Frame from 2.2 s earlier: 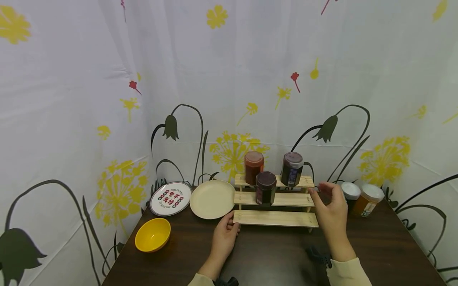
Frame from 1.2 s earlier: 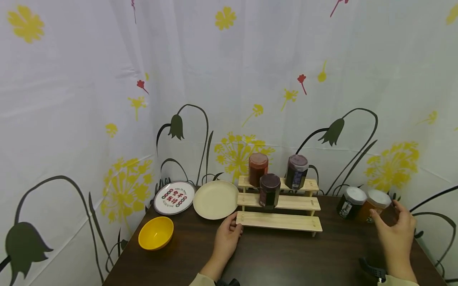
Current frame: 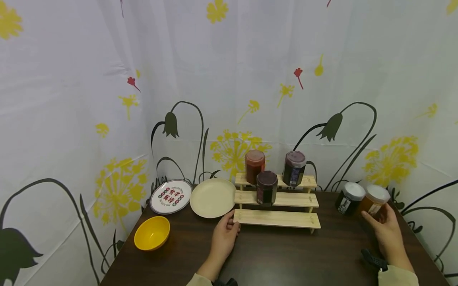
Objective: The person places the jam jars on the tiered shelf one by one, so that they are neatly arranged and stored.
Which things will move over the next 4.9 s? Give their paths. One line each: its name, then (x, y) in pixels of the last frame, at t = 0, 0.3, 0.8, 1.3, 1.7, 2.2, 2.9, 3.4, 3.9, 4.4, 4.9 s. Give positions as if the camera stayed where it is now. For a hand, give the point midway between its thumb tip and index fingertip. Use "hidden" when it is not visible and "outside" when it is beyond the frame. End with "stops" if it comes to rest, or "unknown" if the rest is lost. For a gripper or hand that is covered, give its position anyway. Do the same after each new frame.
orange jam jar with white lid: (374, 201) (374, 201) (374, 202) (378, 206) (383, 207) (389, 209) (400, 204) (384, 195) (344, 190) (308, 197) (307, 197)
right hand: (360, 202) (360, 201) (359, 204) (362, 205) (367, 206) (372, 207) (381, 202) (367, 192) (330, 187) (295, 197) (295, 197)

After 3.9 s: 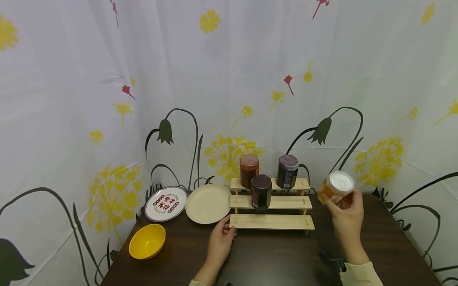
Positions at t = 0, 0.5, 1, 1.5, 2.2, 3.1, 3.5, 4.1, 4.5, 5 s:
orange jam jar with white lid: (336, 190) (301, 199) (300, 199) (299, 196) (292, 195) stops
right hand: (322, 189) (289, 199) (289, 199) (288, 200) (282, 198) (281, 197) (281, 197) (283, 195) (306, 189) (339, 189)

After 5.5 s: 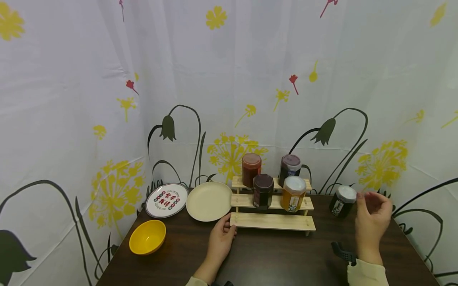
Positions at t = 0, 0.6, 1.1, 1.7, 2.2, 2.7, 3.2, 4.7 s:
right hand: (354, 192) (345, 197) (337, 200) (333, 201) (331, 202) (330, 203) (338, 204) (338, 185)

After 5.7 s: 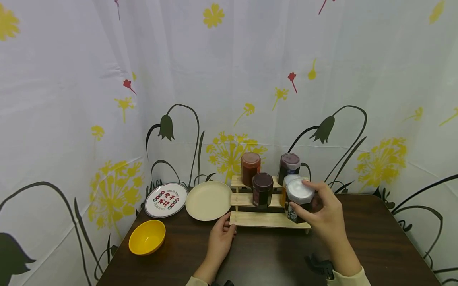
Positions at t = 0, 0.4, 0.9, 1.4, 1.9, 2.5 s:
dark jam jar with white lid: (299, 201) (277, 212) (275, 212) (278, 213) (277, 212) (275, 210)
right hand: (288, 193) (266, 205) stops

